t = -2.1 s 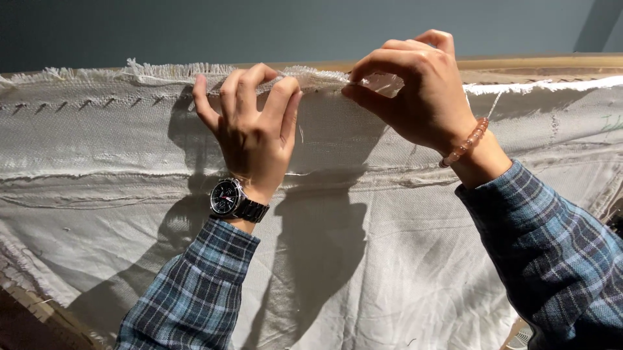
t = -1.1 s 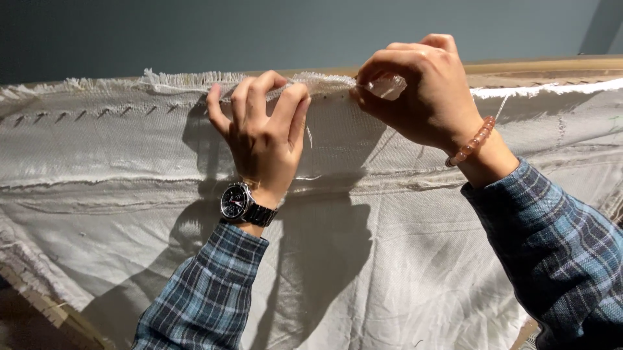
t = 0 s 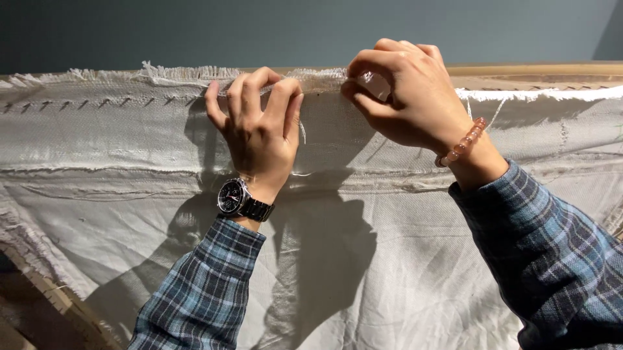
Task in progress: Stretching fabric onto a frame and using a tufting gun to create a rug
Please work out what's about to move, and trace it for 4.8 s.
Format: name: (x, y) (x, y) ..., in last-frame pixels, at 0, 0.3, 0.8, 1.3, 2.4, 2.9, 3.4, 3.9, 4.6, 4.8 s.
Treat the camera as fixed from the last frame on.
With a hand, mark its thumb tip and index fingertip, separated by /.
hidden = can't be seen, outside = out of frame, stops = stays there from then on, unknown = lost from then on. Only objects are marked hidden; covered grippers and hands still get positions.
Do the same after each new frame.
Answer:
white frayed tufting cloth: (306, 219) (309, 221) (314, 226) (316, 226) (318, 222) (324, 224) (320, 223) (332, 220) (342, 220) (342, 220)
left hand: (297, 91)/(295, 92) (303, 93)/(297, 92) (353, 97)/(348, 86) (355, 102)/(352, 91) (381, 91)/(376, 88) (382, 92)/(399, 82) (402, 93)/(397, 91) (410, 94)/(416, 90) (422, 94)/(444, 84) (428, 88)/(437, 86)
right hand: (345, 91)/(351, 86) (342, 88)/(363, 86) (354, 111)/(368, 90) (360, 85)/(382, 86) (387, 83)/(404, 81) (403, 101)/(412, 86) (401, 85)/(423, 82) (425, 82)/(440, 86) (447, 88)/(457, 85) (443, 83)/(462, 88)

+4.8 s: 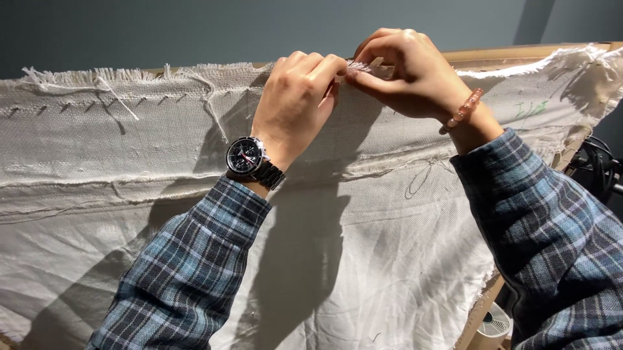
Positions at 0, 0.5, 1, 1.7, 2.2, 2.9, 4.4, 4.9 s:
white frayed tufting cloth: (265, 218) (267, 218) (271, 217) (279, 215) (280, 213) (287, 213) (319, 200) (321, 199)
left hand: (333, 80)/(338, 78) (346, 85)/(341, 82) (343, 88)/(357, 78) (366, 84)/(381, 72) (380, 86)/(376, 75) (390, 79)/(392, 78) (415, 77)/(425, 74) (415, 78)/(422, 76)
right hand: (345, 75)/(364, 79) (365, 59)/(377, 68) (366, 81)/(377, 78) (388, 81)/(394, 74) (384, 76)/(407, 70) (405, 76)/(420, 72) (437, 81)/(446, 78) (434, 72)/(453, 64)

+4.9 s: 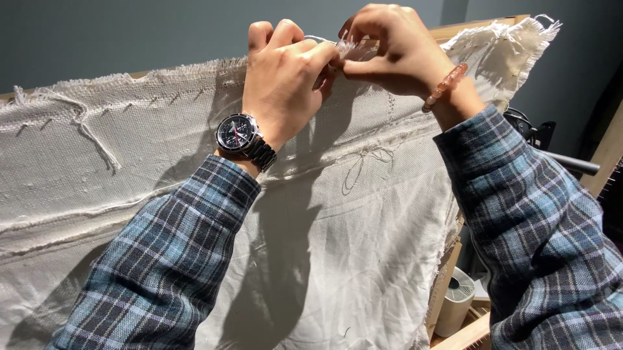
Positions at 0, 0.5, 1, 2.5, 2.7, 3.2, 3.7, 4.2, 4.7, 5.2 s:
white frayed tufting cloth: (241, 214) (250, 208) (248, 208) (261, 200) (262, 200) (264, 196) (268, 192) (276, 185) (283, 183) (286, 182)
left hand: (321, 71)/(325, 69) (333, 70)/(349, 56) (330, 66)/(346, 56) (368, 52)/(363, 72) (370, 52)/(361, 72) (374, 50)/(374, 68) (391, 47)/(398, 57) (413, 52)/(418, 57) (407, 45)/(407, 63) (409, 44)/(405, 55)
right hand: (339, 63)/(357, 53) (357, 68)/(360, 56) (355, 65)/(378, 62) (395, 61)/(399, 58) (401, 59)/(406, 53) (399, 49)/(408, 41) (406, 52)/(417, 48) (427, 48)/(426, 46) (428, 47)/(436, 47) (417, 55)/(432, 41)

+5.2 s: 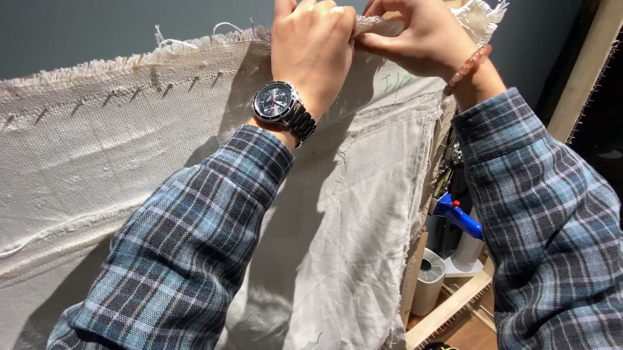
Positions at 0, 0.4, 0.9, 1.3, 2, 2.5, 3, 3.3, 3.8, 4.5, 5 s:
white frayed tufting cloth: (219, 198) (220, 197) (225, 191) (229, 186) (246, 174) (249, 173) (251, 171) (249, 172) (250, 171) (259, 164) (261, 161)
left hand: (344, 30)/(341, 43) (349, 29)/(352, 49) (372, 31)/(374, 43) (370, 27)/(372, 48) (393, 24)/(396, 35) (394, 26)/(394, 40) (389, 27)/(392, 41) (398, 27)/(390, 39) (401, 25)/(401, 35) (413, 25)/(409, 41) (412, 25)/(414, 29)
right hand: (355, 42)/(370, 26) (371, 36)/(372, 35) (396, 35)/(388, 24) (389, 21)/(392, 23) (404, 24)/(411, 23) (407, 16)/(412, 16) (412, 36)/(420, 21) (412, 32)/(423, 29) (413, 20)/(432, 27) (429, 23)/(451, 30) (425, 21)/(433, 17)

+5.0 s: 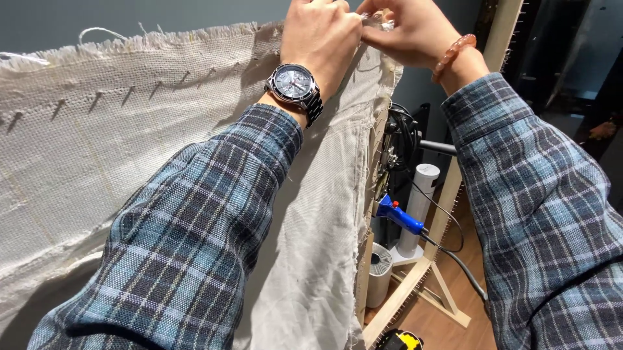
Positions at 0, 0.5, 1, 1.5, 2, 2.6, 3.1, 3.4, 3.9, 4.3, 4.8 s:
white frayed tufting cloth: (187, 187) (188, 185) (188, 186) (188, 186) (191, 182) (206, 175) (206, 171) (211, 169) (209, 167) (213, 163) (205, 177)
left hand: (341, 33)/(343, 37) (350, 26)/(349, 36) (357, 28)/(347, 43) (354, 28)/(349, 42) (362, 35)/(352, 36) (348, 22)/(352, 29) (349, 21)/(353, 31) (361, 16)/(363, 19) (359, 17)/(362, 20) (368, 24)/(377, 21) (345, 31)/(362, 25)
right hand: (353, 29)/(361, 25) (362, 33)/(372, 29) (370, 30)/(376, 26) (376, 29)/(380, 26) (387, 35)/(388, 14) (392, 29)/(388, 27) (384, 26)/(382, 23) (385, 26)/(383, 20) (385, 27)/(389, 29) (386, 21)/(392, 16) (408, 31)/(402, 22)

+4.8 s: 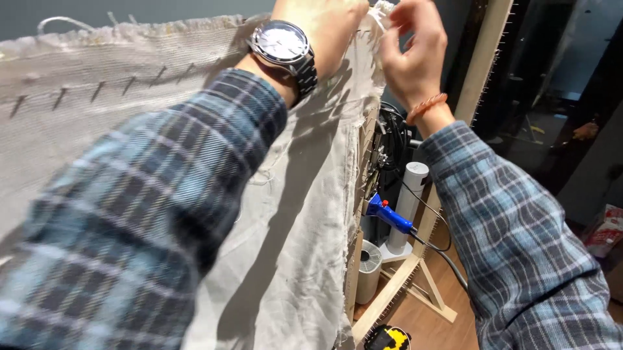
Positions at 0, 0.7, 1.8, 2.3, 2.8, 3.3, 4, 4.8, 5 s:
white frayed tufting cloth: (185, 180) (89, 261) (93, 345) (150, 315) (160, 315) (230, 273) (292, 220) (284, 210) (285, 211)
left hand: (333, 29)/(350, 23) (230, 215)/(234, 141) (203, 332)/(216, 295) outside/(224, 317) (261, 338)/(271, 305) (357, 215)/(371, 192) unknown
right hand: (397, 31)/(390, 20) (285, 122)/(311, 83) (330, 204)/(362, 186) (347, 196)/(355, 188) (371, 167)/(374, 161) (379, 134)/(375, 131) (419, 75)/(425, 79) (399, 107)/(402, 107) (405, 100)/(408, 109)

